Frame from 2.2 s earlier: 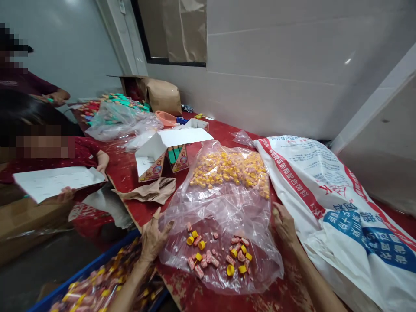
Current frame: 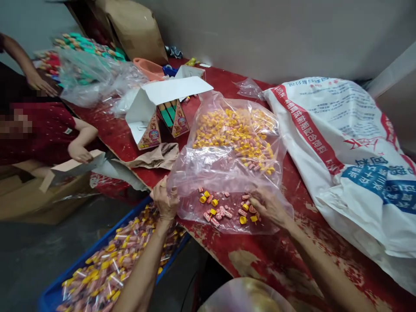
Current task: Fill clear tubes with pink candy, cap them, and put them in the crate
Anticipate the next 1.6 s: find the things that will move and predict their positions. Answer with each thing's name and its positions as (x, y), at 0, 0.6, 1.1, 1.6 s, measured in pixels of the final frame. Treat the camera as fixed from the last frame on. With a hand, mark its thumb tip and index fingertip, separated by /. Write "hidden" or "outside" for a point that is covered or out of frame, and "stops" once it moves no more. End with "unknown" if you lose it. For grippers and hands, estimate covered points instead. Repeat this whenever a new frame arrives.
left hand: (174, 187)/(168, 178) (252, 187)/(252, 179) (251, 167)/(249, 167) (281, 237)/(286, 235)
right hand: (252, 199)/(249, 197) (299, 247)/(290, 232) (312, 272)/(313, 259) (314, 265)/(312, 254)

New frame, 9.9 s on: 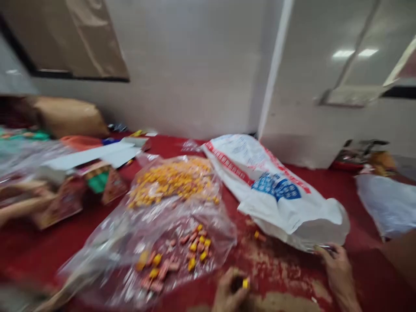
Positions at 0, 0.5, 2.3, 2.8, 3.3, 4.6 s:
pink candy with yellow cap: hidden (235, 268) hidden (189, 230) (197, 226) (268, 273)
clear plastic tube: (325, 249) (286, 272) (262, 246) (263, 245) (265, 244) (276, 273)
right hand: (312, 241)/(320, 241) (280, 273)/(284, 267) (258, 244)/(262, 244) unknown

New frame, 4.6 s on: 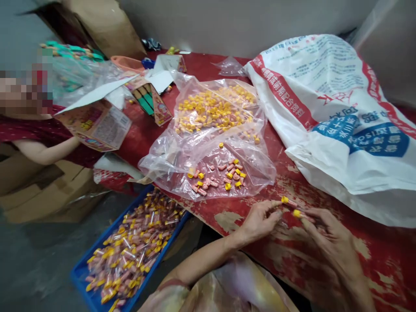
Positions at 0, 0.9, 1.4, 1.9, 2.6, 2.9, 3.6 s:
pink candy with yellow cap: (299, 215) (290, 205) (294, 203) stops
pink candy with yellow cap: hidden hidden hidden (240, 182) (273, 211) (276, 216) (283, 225)
clear plastic tube: (307, 218) (295, 210) (300, 208) stops
clear plastic tube: hidden hidden hidden hidden (297, 228) (312, 229) (295, 231)
right hand: (303, 220)/(302, 214) (304, 213)/(301, 204) (351, 187)/(352, 189) unknown

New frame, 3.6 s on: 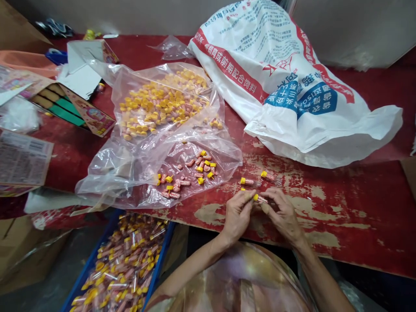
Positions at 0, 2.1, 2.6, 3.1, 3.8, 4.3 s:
pink candy with yellow cap: (258, 198) (265, 186) stops
pink candy with yellow cap: hidden (188, 164) (246, 203) (240, 189) (253, 196) (263, 206)
clear plastic tube: (265, 201) (271, 189) stops
clear plastic tube: hidden hidden hidden (309, 182) (264, 199) hidden
left hand: (254, 200)/(260, 192) (185, 166)/(188, 162) (250, 209)/(245, 203) (242, 195)/(239, 186) (250, 199)/(248, 194) (246, 202)/(251, 200)

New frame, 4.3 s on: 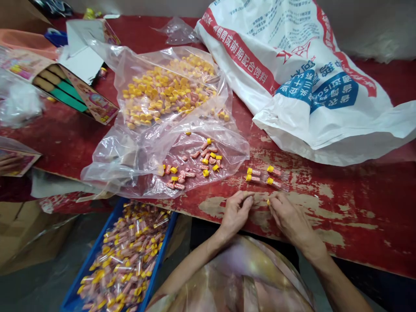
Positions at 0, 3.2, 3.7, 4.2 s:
pink candy with yellow cap: (269, 202) (260, 195) stops
right hand: (272, 205)/(271, 207) (317, 191)/(313, 186) unknown

